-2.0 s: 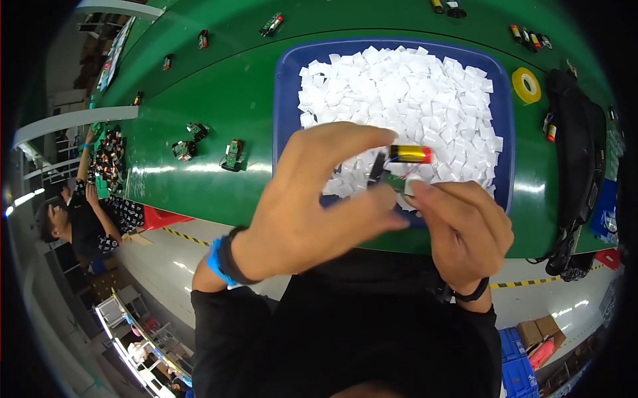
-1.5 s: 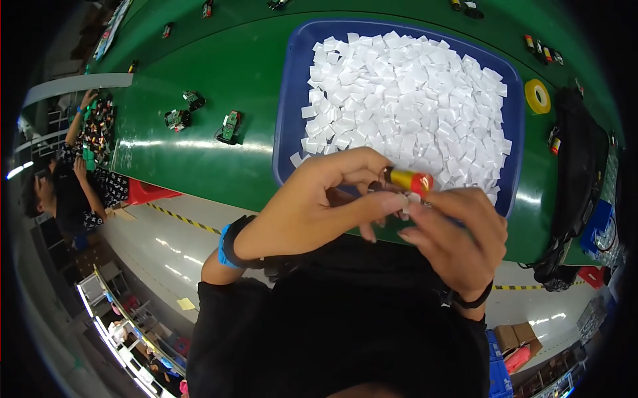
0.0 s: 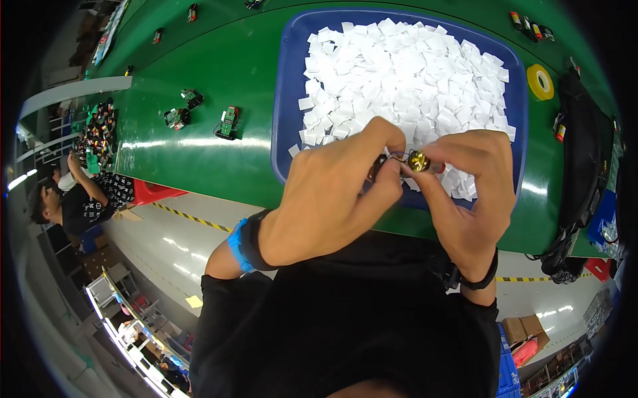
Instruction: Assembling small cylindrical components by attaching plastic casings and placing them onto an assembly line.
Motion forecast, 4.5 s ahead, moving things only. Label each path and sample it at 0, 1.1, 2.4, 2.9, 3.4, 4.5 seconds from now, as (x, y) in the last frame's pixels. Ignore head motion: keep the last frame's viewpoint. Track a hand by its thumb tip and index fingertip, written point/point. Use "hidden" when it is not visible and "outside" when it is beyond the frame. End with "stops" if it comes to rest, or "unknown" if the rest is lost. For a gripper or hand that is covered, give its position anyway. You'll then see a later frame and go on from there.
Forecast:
battery and circuit board assembly: (407, 163) (398, 176) (435, 183) (441, 186) (441, 156) hidden
left hand: (383, 170)/(391, 155) (383, 201)/(398, 156) (419, 201)/(435, 160) (415, 196)/(440, 170) (433, 167)/(442, 143) outside
right hand: (419, 173)/(431, 150) (406, 191)/(401, 172) (448, 196)/(449, 184) (446, 194)/(442, 190) (444, 183)/(462, 148) (516, 184)/(545, 142)

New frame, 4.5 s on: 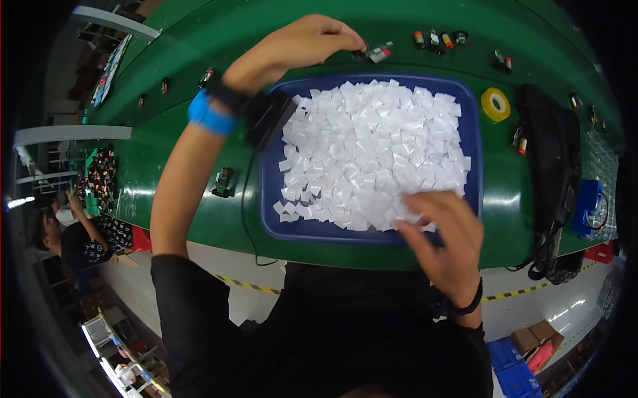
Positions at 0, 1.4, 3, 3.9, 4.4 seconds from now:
battery and circuit board assembly: (374, 53) (348, 212) (330, 229) (325, 225) (319, 225)
left hand: (361, 45)/(361, 51) (338, 227)/(346, 213) (318, 217)/(324, 220) (322, 238)/(325, 214) (316, 239)/(314, 211)
right hand: (397, 223)/(402, 196) (360, 225)/(362, 214) (345, 231)/(340, 224) (337, 230)/(328, 223) (324, 238)/(333, 218)

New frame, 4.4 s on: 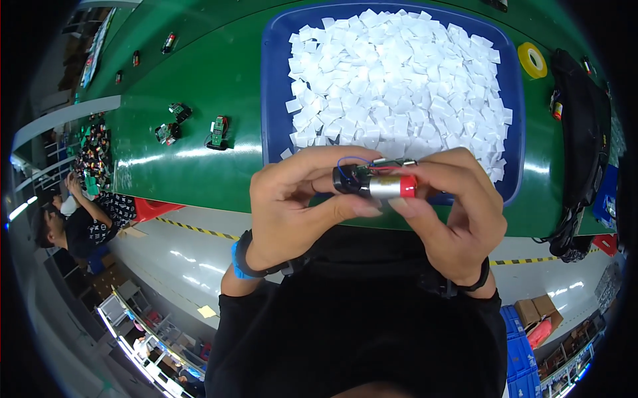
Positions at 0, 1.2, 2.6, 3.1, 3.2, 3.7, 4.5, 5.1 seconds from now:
battery and circuit board assembly: (377, 181) (406, 182) hidden hidden hidden hidden hidden hidden
battery and circuit board assembly: (217, 132) (217, 132) (276, 166) (377, 178) (374, 179) (366, 168) (377, 176) (379, 189)
small white adhesive pad: hidden hidden hidden (382, 202) (367, 201) (372, 185) (381, 193) hidden
left hand: (370, 207)/(367, 154) (393, 202)/(406, 164) (233, 182)/(222, 178) (339, 210)/(342, 186) (348, 211)/(352, 178) (347, 204)/(340, 171) (359, 203)/(354, 179) (362, 207)/(361, 181)
right hand: (384, 204)/(407, 168) (414, 201)/(423, 191) (302, 199)/(290, 174) (385, 205)/(384, 195) (384, 206)/(382, 197) (374, 188)/(382, 171) (389, 192)/(396, 183) (408, 182)/(399, 163)

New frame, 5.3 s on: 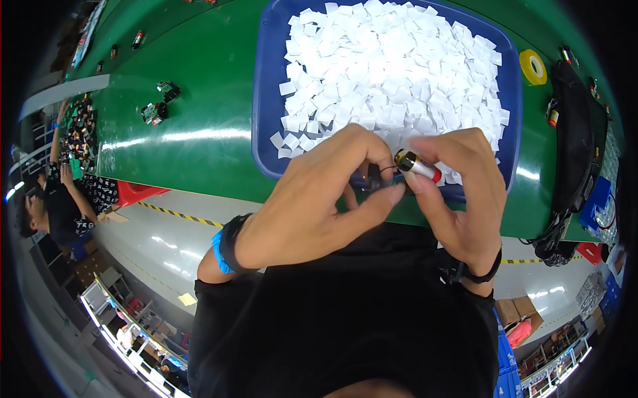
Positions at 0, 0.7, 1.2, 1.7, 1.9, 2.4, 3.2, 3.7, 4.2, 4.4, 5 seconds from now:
battery and circuit board assembly: (403, 170) (386, 188) (382, 178) (381, 159) (383, 162) (406, 167) (475, 115) outside outside outside outside
battery and circuit board assembly: hidden hidden hidden hidden hidden hidden outside outside outside (407, 11) (410, 124)
small white adhesive pad: hidden hidden hidden hidden hidden hidden hidden (555, 236) (545, 177) (505, 156) (424, 126)
left hand: (376, 186)/(383, 161) (367, 171)/(384, 159) (367, 198)/(386, 168) (371, 183)/(373, 137) (377, 180)/(378, 134) (383, 174)/(406, 141) (480, 105)/(491, 66) outside unknown
right hand: (414, 177)/(418, 145) (402, 205)/(404, 197) (397, 201)/(402, 197) (402, 186)/(427, 167) (396, 190)/(420, 163) (418, 175)/(420, 161) (526, 134)/(490, 121) (549, 241)/(545, 222) (548, 173)/(547, 141) (523, 77)/(531, 40) (441, 143)/(443, 126)

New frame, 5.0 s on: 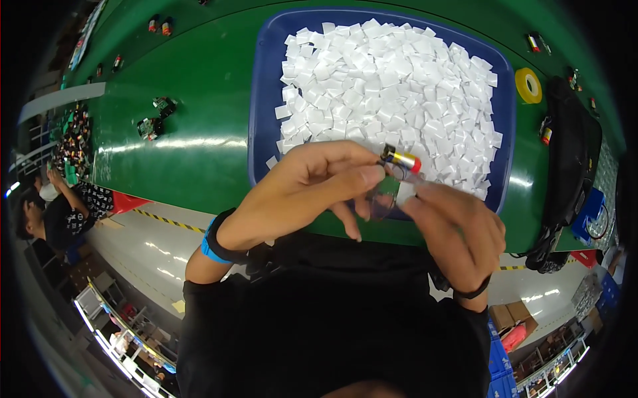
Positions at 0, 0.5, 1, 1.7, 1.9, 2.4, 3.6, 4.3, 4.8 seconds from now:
battery and circuit board assembly: (396, 173) (399, 163) (419, 188) (389, 191) (386, 193) (391, 192) outside stops
battery and circuit board assembly: outside outside outside outside outside outside outside (377, 46) (422, 161)
left hand: (369, 187)/(384, 185) (375, 182)/(388, 167) (397, 169)/(412, 170) (373, 221)/(392, 189) (379, 225)/(392, 190) (412, 222)/(421, 176) outside (335, 17)/(378, 8) (404, 190)/(439, 156)
right hand: (420, 207)/(423, 197) (440, 156)/(458, 132) (426, 204)/(446, 180) (400, 220)/(409, 210) (403, 217)/(417, 208) (424, 223)/(447, 196) (489, 250)/(522, 208) (399, 242)/(410, 203) (424, 204)/(455, 178)

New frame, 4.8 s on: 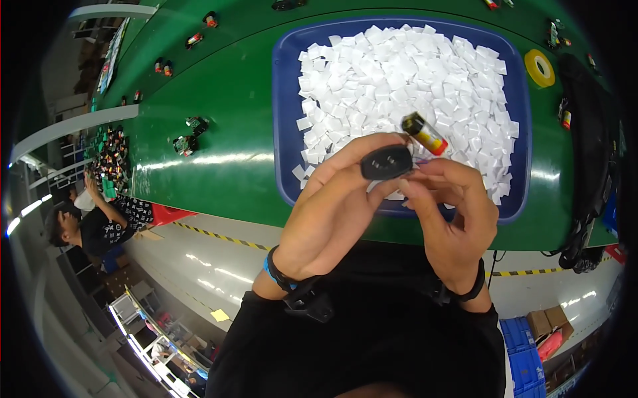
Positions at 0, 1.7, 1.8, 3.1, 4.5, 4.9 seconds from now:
battery and circuit board assembly: (405, 151) (385, 168) (385, 168) (376, 190) (344, 106) hidden
left hand: (367, 172)/(396, 140) (359, 175)/(358, 155) (359, 175)/(359, 156) (365, 217)/(370, 179) (345, 119)/(343, 95) (209, 18)/(205, 26)
right hand: (400, 187)/(424, 160) (396, 172)/(398, 148) (394, 176)/(395, 152) (391, 202)/(385, 201) (388, 215)/(424, 171) (418, 252)/(466, 213)

